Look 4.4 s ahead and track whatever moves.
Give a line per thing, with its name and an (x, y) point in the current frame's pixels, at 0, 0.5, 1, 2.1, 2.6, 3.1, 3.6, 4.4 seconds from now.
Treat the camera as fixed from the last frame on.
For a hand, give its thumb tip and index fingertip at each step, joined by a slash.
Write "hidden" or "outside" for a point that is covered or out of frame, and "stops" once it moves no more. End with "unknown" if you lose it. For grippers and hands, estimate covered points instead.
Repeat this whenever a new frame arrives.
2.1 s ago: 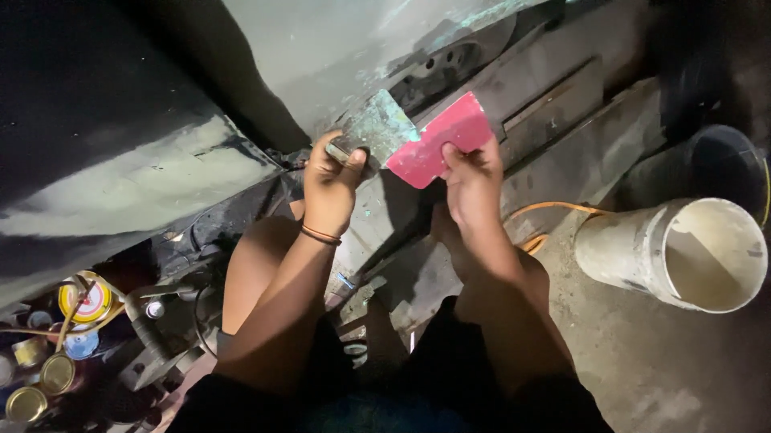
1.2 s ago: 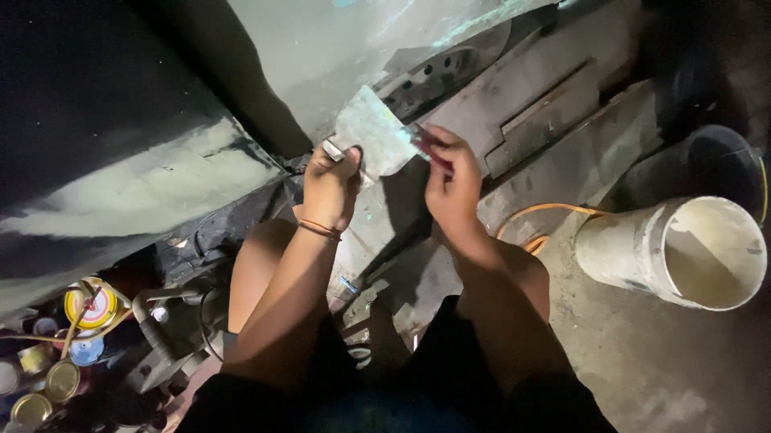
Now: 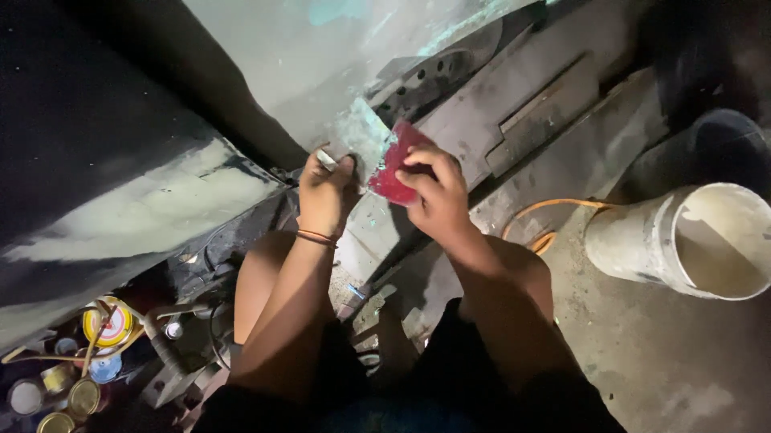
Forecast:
metal putty scraper: (360, 138) (339, 225) (328, 339) (342, 257) (311, 248) (321, 254) (344, 254) (344, 247)
red plastic spreader: (400, 162) (455, 221) (434, 341) (444, 280) (446, 264) (436, 249) (398, 260) (392, 315)
left hand: (343, 161)/(336, 154) (316, 235)/(307, 223) (307, 345)/(291, 336) (312, 274)/(309, 257) (275, 279)/(265, 249) (299, 294)/(280, 264) (337, 289)/(326, 256) (314, 258)/(322, 237)
right hand: (407, 174)/(398, 173) (457, 231)/(469, 229) (428, 340)/(418, 275) (448, 288)/(462, 289) (443, 278)/(465, 255) (448, 262)/(472, 222) (400, 283)/(414, 259) (415, 347)/(395, 340)

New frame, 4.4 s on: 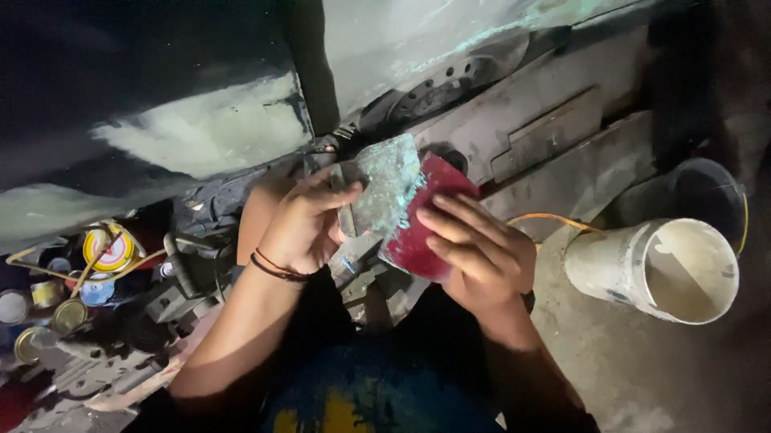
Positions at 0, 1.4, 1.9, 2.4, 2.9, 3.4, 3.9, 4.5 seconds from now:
metal putty scraper: (379, 184) (405, 217) (394, 226) (388, 201) (385, 175) (398, 182) (395, 187) (395, 192)
red plastic spreader: (428, 219) (479, 163) (439, 192) (439, 225) (521, 187) (476, 201) (464, 210) (510, 171)
left hand: (354, 186)/(362, 173) (382, 206)/(389, 174) (378, 212)/(376, 189) (371, 201)/(378, 175) (350, 182)/(340, 152) (369, 195)/(357, 166) (362, 199)/(350, 172) (365, 197)/(358, 166)
right hand: (441, 245)/(426, 239) (488, 157)/(493, 94) (452, 191)/(475, 132) (434, 222)/(451, 171) (517, 202)/(561, 189) (486, 229)/(475, 213) (466, 223)/(453, 204) (537, 159)/(561, 124)

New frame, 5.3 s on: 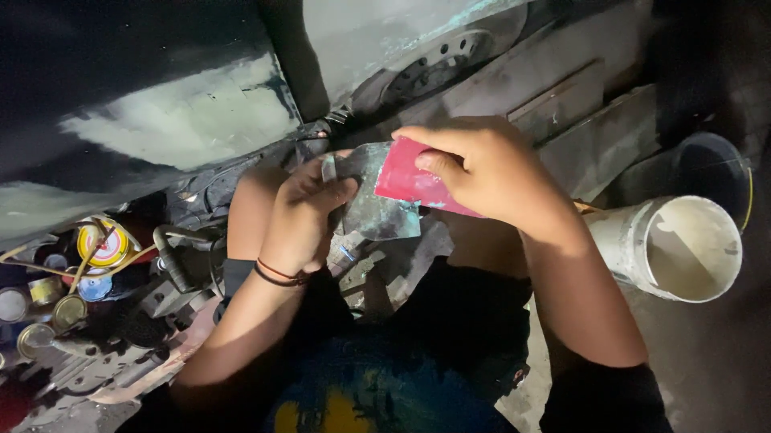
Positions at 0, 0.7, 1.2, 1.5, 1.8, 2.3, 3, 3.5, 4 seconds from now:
metal putty scraper: (372, 196) (379, 183) (382, 184) (378, 182) (384, 181) (391, 191) (387, 187) (386, 186) (391, 195)
red plastic spreader: (422, 177) (452, 195) (435, 193) (453, 231) (498, 204) (457, 198) (461, 189) (455, 196) (458, 195)
left hand: (352, 183)/(355, 157) (358, 175)/(357, 158) (352, 176)/(350, 156) (341, 183)/(341, 167) (354, 183)/(344, 151) (361, 185)/(355, 157) (359, 186)/(350, 155) (358, 191)/(354, 158) (361, 193)/(358, 162)
right hand: (431, 159)/(401, 134) (440, 168)/(431, 136) (451, 200)/(444, 194) (461, 256)/(455, 265) (517, 220)/(545, 207) (456, 168)/(460, 132) (468, 174)/(473, 139) (473, 192)/(474, 168) (468, 171)/(474, 141)

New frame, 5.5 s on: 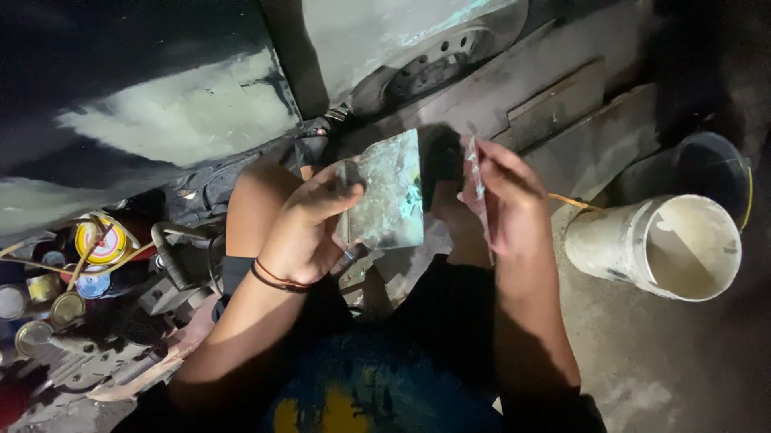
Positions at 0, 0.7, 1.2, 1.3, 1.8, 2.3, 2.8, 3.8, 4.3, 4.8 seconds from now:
metal putty scraper: (383, 191) (404, 224) (400, 222) (401, 220) (375, 181) (379, 196) (381, 209) (370, 184) (364, 206) (357, 205)
red plastic spreader: (477, 192) (452, 188) (451, 212) (451, 213) (496, 190) (433, 156) (426, 184) (447, 125) outside outside
left hand: (360, 186)/(365, 166) (381, 214)/(386, 199) (384, 213)/(387, 207) (376, 217)/(376, 213) (348, 182)/(336, 149) (355, 184)/(354, 156) (361, 194)/(370, 171) (350, 187)/(342, 164) (346, 210)/(347, 185) (339, 206)/(341, 181)
right hand: (481, 170)/(469, 145) (461, 152)/(454, 120) (459, 176)/(452, 147) (457, 179)/(453, 153) (513, 176)/(526, 140) (454, 142)/(409, 102) (429, 169)/(395, 142) (460, 120)/(469, 114) outside outside

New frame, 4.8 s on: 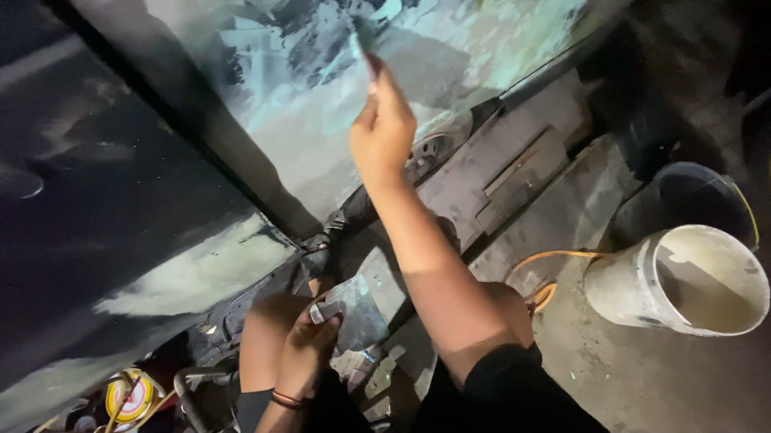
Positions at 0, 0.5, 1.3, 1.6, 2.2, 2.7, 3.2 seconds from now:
red plastic spreader: (365, 51) (432, 27) (399, 36) (390, 40) (354, 78) (345, 44) (413, 23)
left hand: (337, 318)/(336, 293) (340, 312)/(338, 290) (330, 314)/(328, 289) (329, 314)/(326, 287) (325, 319)/(319, 296) (319, 320)/(309, 289) (321, 321)/(314, 296)
right hand: (377, 95)/(375, 62) (438, 38)/(445, 18) (410, 42)/(404, 31) (400, 52)/(396, 43) (365, 82)/(365, 83) (349, 83)/(353, 50) (423, 38)/(433, 15)

